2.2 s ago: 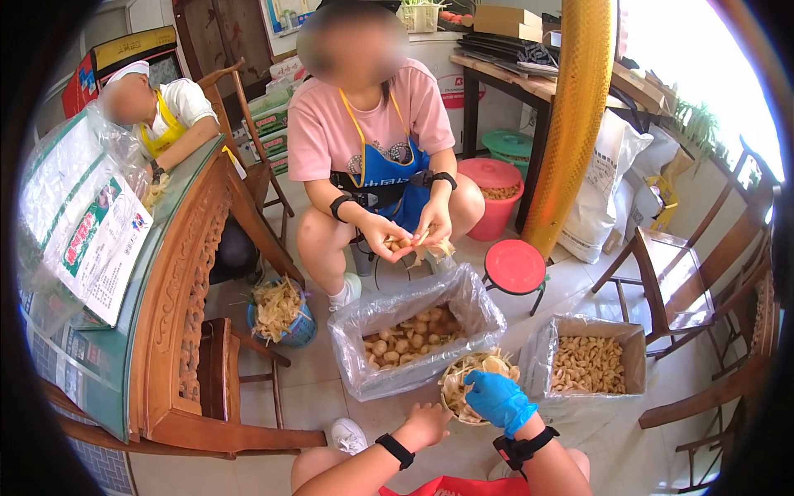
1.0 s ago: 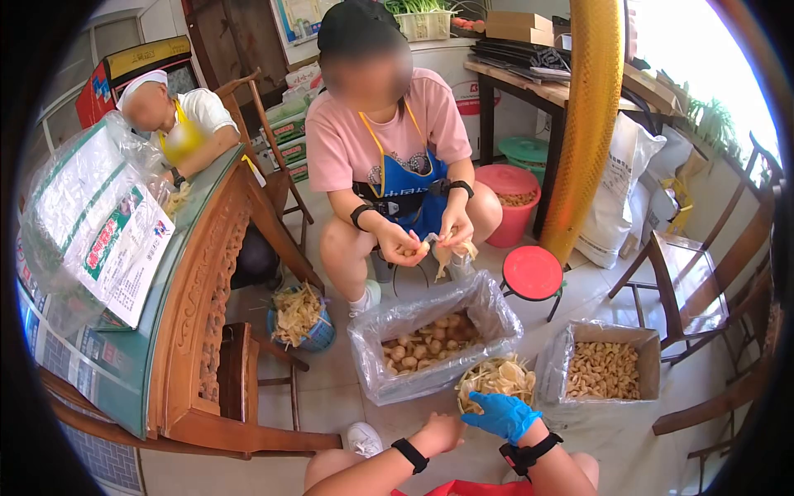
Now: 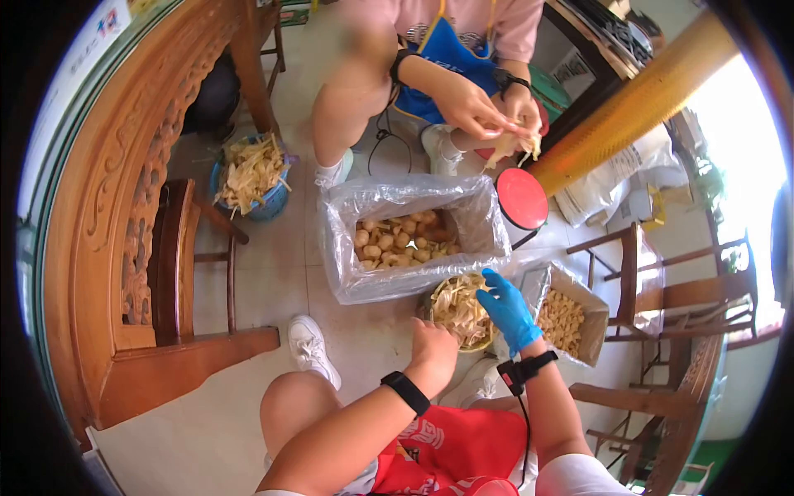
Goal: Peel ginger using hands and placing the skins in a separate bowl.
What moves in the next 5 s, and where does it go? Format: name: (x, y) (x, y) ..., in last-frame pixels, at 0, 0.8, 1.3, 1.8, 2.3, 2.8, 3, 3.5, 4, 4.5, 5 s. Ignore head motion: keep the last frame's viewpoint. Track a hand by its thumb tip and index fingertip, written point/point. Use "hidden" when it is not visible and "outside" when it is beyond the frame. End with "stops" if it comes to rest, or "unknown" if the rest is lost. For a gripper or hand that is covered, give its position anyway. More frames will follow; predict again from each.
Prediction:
brownish garlic-like bulb: hidden hidden hidden (425, 222) (516, 306) (509, 324) (534, 326) (520, 328) (526, 341) (543, 312) (516, 306)
left hand: (442, 345)/(440, 338) (426, 343)/(425, 325) (432, 340)/(432, 324) (433, 323)/(431, 318) (510, 328)/(506, 285) (512, 341)/(510, 303) (528, 328)/(524, 293) (520, 316)/(522, 300) (531, 324)/(534, 311) (522, 306)/(518, 300) (509, 295)/(506, 289)
right hand: (476, 295)/(482, 274) (401, 254)/(397, 249) (405, 267)/(403, 262) (440, 234)/(429, 220) (530, 307)/(543, 276) (534, 316)/(532, 305) (549, 312)/(546, 302) (534, 313)/(530, 309) (537, 315)/(535, 312) (569, 291)/(565, 290) (556, 293)/(554, 287)

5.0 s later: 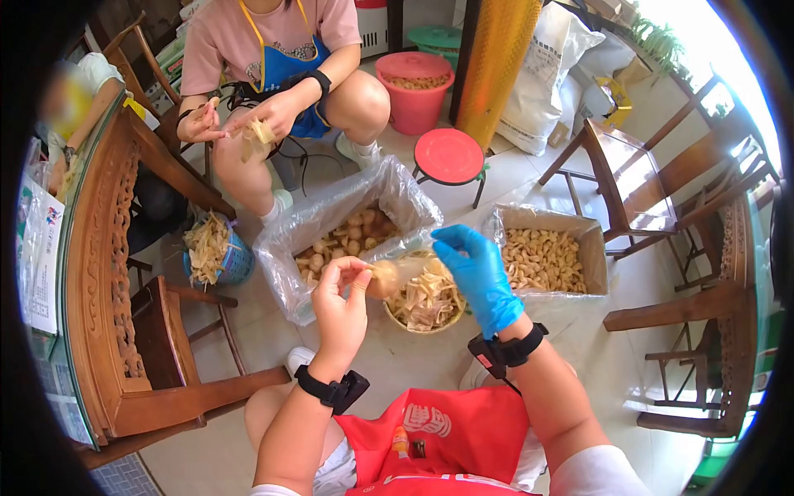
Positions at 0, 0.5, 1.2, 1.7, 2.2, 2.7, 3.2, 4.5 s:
brownish garlic-like bulb: (383, 279) (397, 294) (406, 284) (399, 294) (414, 270) (419, 260) (431, 251) (367, 265)
left hand: (366, 271)/(361, 267) (388, 279)/(381, 275) (388, 283)/(381, 282) (390, 283)/(381, 289) (380, 267)/(358, 278) (378, 253)/(357, 268) (380, 248)/(361, 269) (360, 254)/(348, 273)
right hand: (439, 245)/(439, 239) (404, 285)/(401, 276) (418, 255)/(410, 257) (404, 274)/(403, 277) (447, 244)/(434, 249) (473, 230)/(461, 232) (491, 229)/(480, 229) (427, 251)/(428, 238)

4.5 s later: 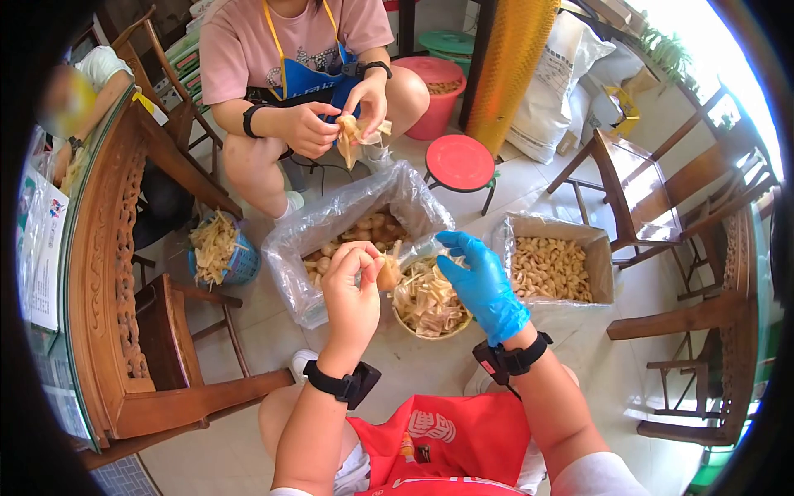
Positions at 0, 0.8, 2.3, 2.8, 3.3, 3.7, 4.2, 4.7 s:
brownish garlic-like bulb: (386, 272) (405, 280) (411, 269) (380, 251) (428, 286) (422, 280) (415, 289) (404, 279)
left hand: (379, 260)/(367, 279) (415, 275)/(392, 240) (418, 278)/(411, 259) (385, 252)/(380, 239) (435, 298)/(422, 259) (435, 306)/(423, 261) (433, 300)/(414, 268) (421, 282)/(406, 268)
right hand: (444, 258)/(445, 245) (421, 271)/(420, 258) (437, 262)/(440, 248) (450, 256)/(450, 246) (443, 242)/(412, 258) (440, 243)/(399, 267) (400, 319)/(391, 288) (409, 264)/(393, 272)

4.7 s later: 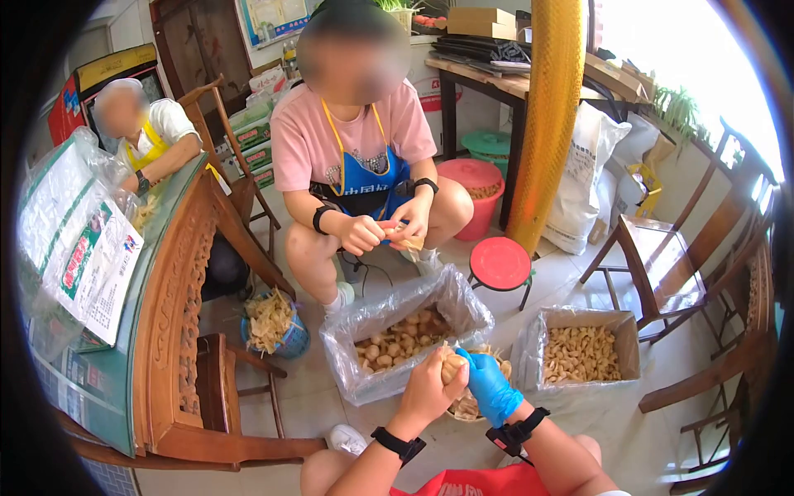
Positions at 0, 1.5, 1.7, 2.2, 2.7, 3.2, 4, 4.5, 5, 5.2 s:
brownish garlic-like bulb: (452, 367) (437, 363) (448, 383) (448, 372) (461, 380) (455, 368) (445, 364) (442, 362) (441, 367) (431, 366)
left hand: (465, 369)/(453, 358) (453, 368)/(433, 350) (455, 380)/(442, 358) (465, 386)/(450, 358) (468, 394)/(464, 363) (472, 387)/(459, 357) (447, 365)/(448, 356) (428, 351)/(446, 351) (439, 354)/(446, 357) (417, 346)/(431, 353)
right hand: (456, 356)/(442, 362) (478, 353)/(482, 347) (459, 365)/(455, 352) (458, 373)/(457, 358) (461, 382)/(467, 374) (463, 375)/(464, 371) (459, 379)/(456, 367) (461, 370)/(451, 359) (461, 364)/(451, 365) (464, 365)/(455, 360)

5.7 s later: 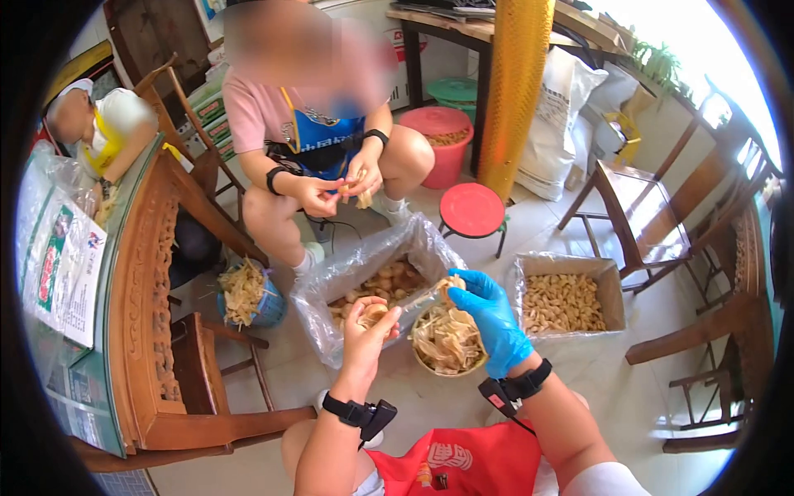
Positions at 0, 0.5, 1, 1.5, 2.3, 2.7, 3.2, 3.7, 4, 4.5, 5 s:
brownish garlic-like bulb: (372, 317) (358, 312) (402, 316) (398, 323) (402, 314) (404, 314) (409, 315) (407, 316) (404, 319) (411, 329) (422, 335)
left hand: (394, 307)/(384, 303) (380, 304)/(368, 298) (423, 316)/(416, 300) (421, 317)/(414, 301) (416, 314)/(411, 300) (415, 311)/(409, 299) (420, 313)/(414, 300) (418, 313)/(414, 301) (419, 320)/(416, 307) (429, 329)/(429, 317) (432, 333)/(440, 328)
right hand: (452, 292)/(453, 274) (458, 286)/(459, 271) (430, 313)/(428, 288) (430, 320)/(424, 295) (556, 242)/(551, 238) (599, 243)/(596, 238) (595, 264)/(606, 253) (436, 314)/(437, 288) (431, 320)/(427, 295) (439, 332)/(436, 312) (444, 334)/(450, 328)

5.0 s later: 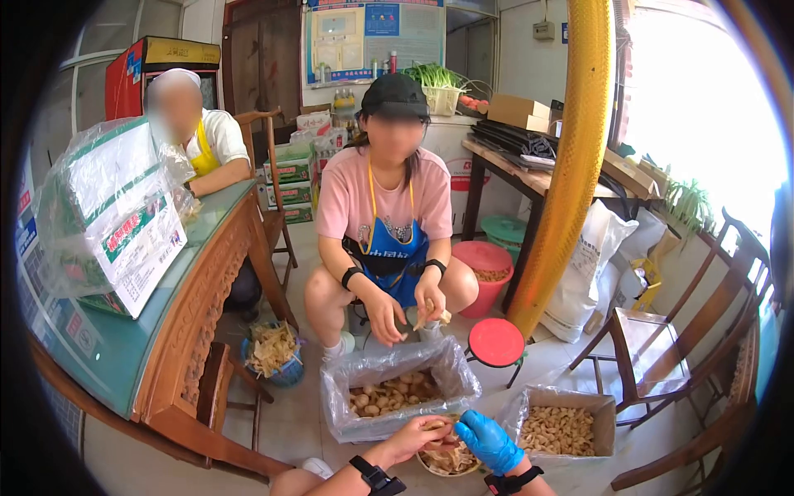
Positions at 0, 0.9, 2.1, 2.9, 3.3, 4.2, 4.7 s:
brownish garlic-like bulb: (439, 427) (436, 425) (436, 427) (420, 412) (420, 411) (440, 423) (435, 424)
left hand: (448, 426)/(454, 425) (448, 424)/(453, 425) (444, 421)/(446, 415) (429, 409)/(424, 403) (426, 408)/(424, 403) (456, 426)/(453, 418) (447, 422)/(446, 417)
right hand: (458, 428)/(463, 425) (455, 422)/(459, 427) (454, 420)/(458, 424) (434, 426)/(441, 407) (443, 416)/(444, 407) (491, 397)/(495, 397) (453, 423)/(456, 421)

